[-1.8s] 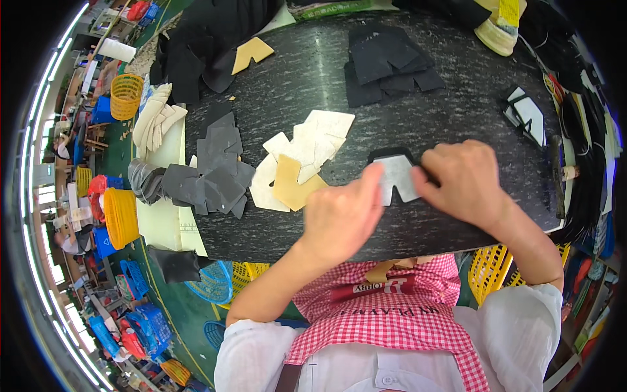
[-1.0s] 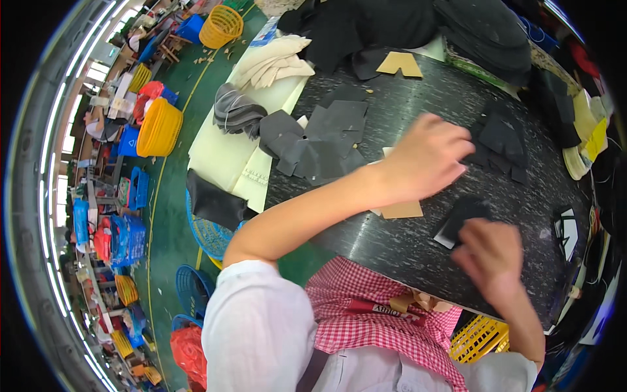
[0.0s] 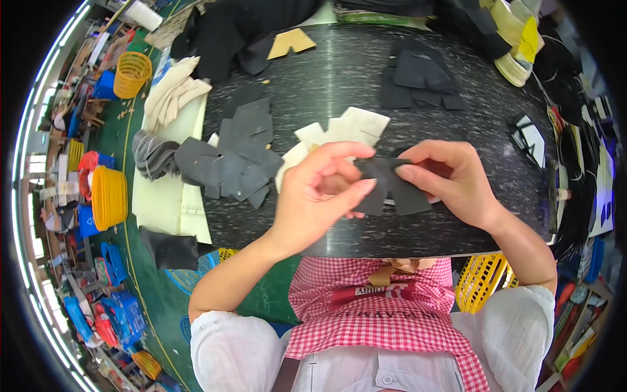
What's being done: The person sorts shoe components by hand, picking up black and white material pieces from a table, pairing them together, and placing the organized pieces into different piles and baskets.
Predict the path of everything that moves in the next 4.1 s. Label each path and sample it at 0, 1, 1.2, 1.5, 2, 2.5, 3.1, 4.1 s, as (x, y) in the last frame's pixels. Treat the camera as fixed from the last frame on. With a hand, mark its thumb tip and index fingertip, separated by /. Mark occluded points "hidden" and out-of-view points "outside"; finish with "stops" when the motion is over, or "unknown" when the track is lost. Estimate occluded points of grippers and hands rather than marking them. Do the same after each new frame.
grey notched piece: (390, 184) (399, 185) (415, 181) stops
white piece with tan backing: (291, 41) (302, 42) (307, 37) (367, 100) (466, 19) (448, 107) (481, 123) (378, 191)
black fabric sheet: (254, 56) (313, 85) (330, 95) (360, 115) (277, 30) (251, 46) hidden hidden
black fabric panel: (216, 59) (216, 59) (216, 59) (216, 59) (216, 59) (245, 90) (202, 27) (202, 27)
left hand: (368, 188)/(368, 149) (304, 54)/(304, 43) (305, 45)/(304, 27) (357, 106)/(354, 75) (246, 12)/outside (256, 55)/(250, 22) (274, 15)/outside (350, 189)/(340, 153)
right hand: (399, 175)/(395, 164) (415, 207)/(410, 182) (433, 192)/(429, 164) (386, 135)/(381, 133) (479, 50)/(469, 58) (460, 129)/(459, 137) (485, 151)/(482, 153) (419, 289)/(423, 264)

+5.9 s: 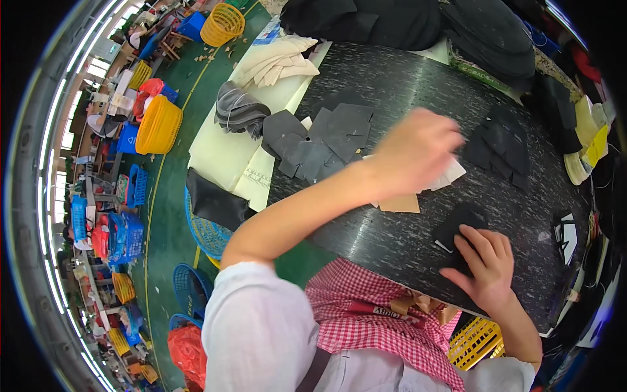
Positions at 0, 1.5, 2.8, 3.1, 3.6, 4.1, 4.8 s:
black notched piece: (462, 227) (473, 213) stops
grey notched piece: hidden (461, 231) (470, 249) stops
white piece with tan backing: (400, 203) (400, 203) hidden (487, 229) (472, 229) (453, 225) (445, 232)
left hand: (444, 161)/(453, 147) (443, 230)/(471, 197) (468, 242)/(494, 211) (473, 247)/(503, 217) (451, 215)/(459, 197) (423, 205)/(431, 193) (420, 248)/(441, 217)
right hand: (457, 256)/(462, 238) (475, 234)/(481, 219) (480, 220)/(477, 230) (486, 240)/(487, 253) (465, 247)/(472, 261) (456, 245)/(444, 246) (423, 303)/(434, 261)

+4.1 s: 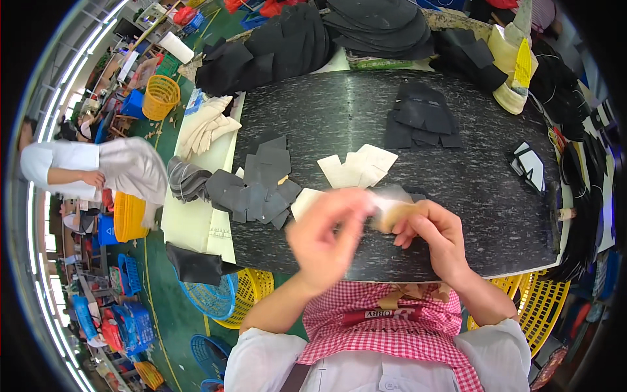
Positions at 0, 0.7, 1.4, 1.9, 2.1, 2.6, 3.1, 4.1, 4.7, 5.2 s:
white piece with tan backing: (391, 211) (385, 220) (411, 211) (413, 216) (404, 210) (402, 209) (410, 214) hidden hidden hidden
black notched piece: (423, 106) (423, 106) (423, 106) (423, 106) (423, 106) (423, 106) (417, 108) hidden hidden (406, 203)
grey notched piece: hidden hidden hidden hidden hidden hidden hidden (274, 186) (296, 160) (412, 243)
left hand: (352, 205)/(354, 192) (371, 243)/(372, 209) (395, 226)/(399, 189) (400, 262)/(408, 219) (391, 260)/(400, 221) (385, 236)/(393, 212) (429, 159)/(434, 131) (278, 190)/(276, 178) (282, 188)/(282, 180) (392, 251)/(399, 215)
right hand: (405, 226)/(396, 233) (396, 291)/(391, 250) (421, 221)/(424, 193) (414, 211)/(414, 198) (413, 226)/(412, 211) (413, 220)/(413, 210) (432, 123)/(427, 108) (336, 221)/(330, 210) (299, 181)/(291, 184) (416, 256)/(414, 230)

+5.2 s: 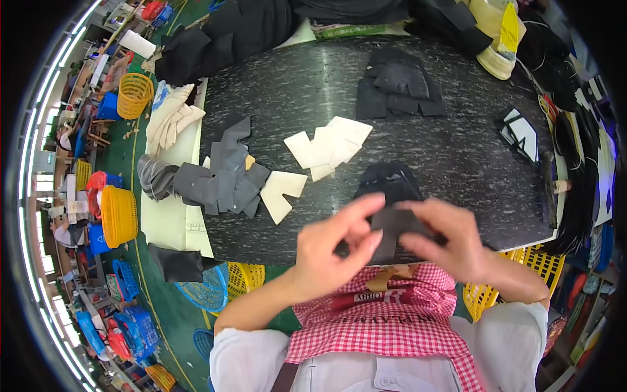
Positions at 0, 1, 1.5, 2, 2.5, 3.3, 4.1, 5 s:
grey notched piece: (397, 227) (391, 205) (388, 194) stops
white piece with tan backing: (279, 192) (330, 248) (353, 249) (401, 222) (406, 199) (375, 176) (364, 174) (354, 186)
left hand: (375, 236)/(380, 198) (323, 274)/(329, 254) (347, 243)/(342, 251) (402, 241)/(405, 196) (377, 211)/(383, 193) (373, 208)/(380, 201) (365, 205)/(375, 192) (370, 209)/(375, 194)
right hand: (403, 240)/(399, 212) (342, 200)/(327, 173) (383, 228)/(385, 236) (401, 214)/(415, 224) (405, 213)/(415, 219) (390, 214)/(385, 199) (383, 210)/(380, 190) (383, 205)/(374, 192)

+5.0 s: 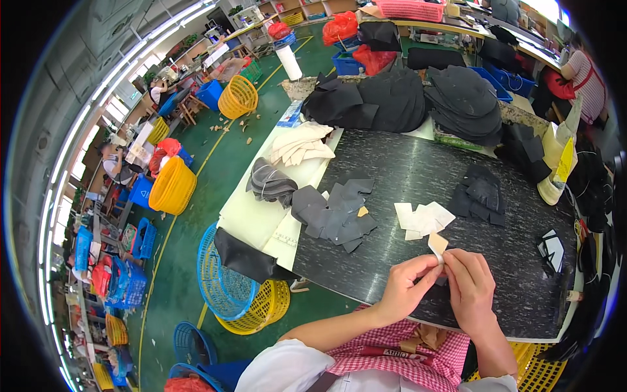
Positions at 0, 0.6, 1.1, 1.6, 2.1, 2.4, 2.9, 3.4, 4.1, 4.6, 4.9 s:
black notched piece: (456, 252) (456, 252) (456, 252) (456, 252) (456, 252) (445, 261) hidden hidden hidden hidden hidden
white piece with tan backing: (437, 247) (424, 262) (454, 288) (450, 268) (448, 267) (441, 273) (556, 242) stops
black notched piece: (483, 189) (483, 189) (483, 189) (483, 189) (483, 189) (483, 189) (478, 187) (477, 204) (452, 266) (447, 264) (453, 263)
yellow glue scraper: (565, 162) (565, 162) (565, 162) (565, 162) (565, 162) (565, 162) (565, 162) (565, 162) (595, 159) (480, 271) (499, 264)
left hand: (437, 270)/(443, 261) (410, 279)/(407, 279) (438, 299)/(452, 269) (439, 276)/(449, 239) (431, 273)/(448, 244) (412, 263)/(427, 239) (461, 242)/(475, 211) (469, 229)/(480, 208) (427, 285)/(442, 271) (427, 275)/(441, 263) (430, 274)/(443, 263)
right hand: (448, 267)/(449, 255) (439, 347)/(441, 319) (453, 299)/(459, 274) (455, 279)/(457, 263) (463, 260)/(475, 250) (448, 284)/(461, 261) (502, 217)/(505, 203) (505, 260)/(506, 249) (585, 161)/(586, 157) (471, 281)/(476, 267) (488, 262)/(496, 256)

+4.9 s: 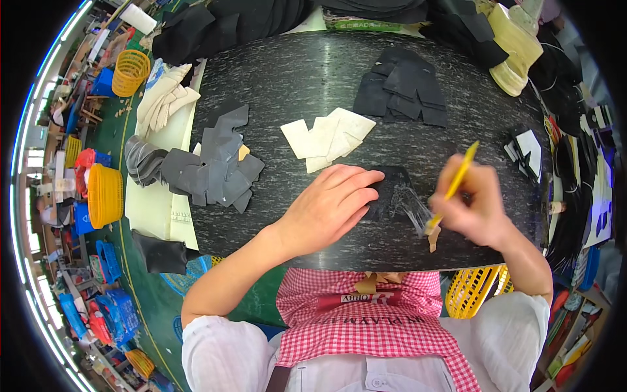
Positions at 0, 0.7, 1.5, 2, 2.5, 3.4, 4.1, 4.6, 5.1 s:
yellow glue scraper: (455, 184) (499, 114) (527, 45) stops
grey notched piece: hidden (234, 175) (235, 171) (257, 157) (375, 168) (383, 191) (385, 202) (385, 202) hidden
white piece with tan backing: (303, 139) (303, 139) (303, 139) (303, 139) (303, 139) (303, 139) (326, 143) (331, 194) (420, 187)
left hand: (359, 211)/(371, 196) (210, 186)/(209, 172) (222, 191)/(220, 153) (276, 197)/(243, 147) (245, 180)/(226, 145) (347, 193)/(361, 161) (312, 159)/(325, 137) (338, 191)/(324, 151) (404, 239)/(423, 219)

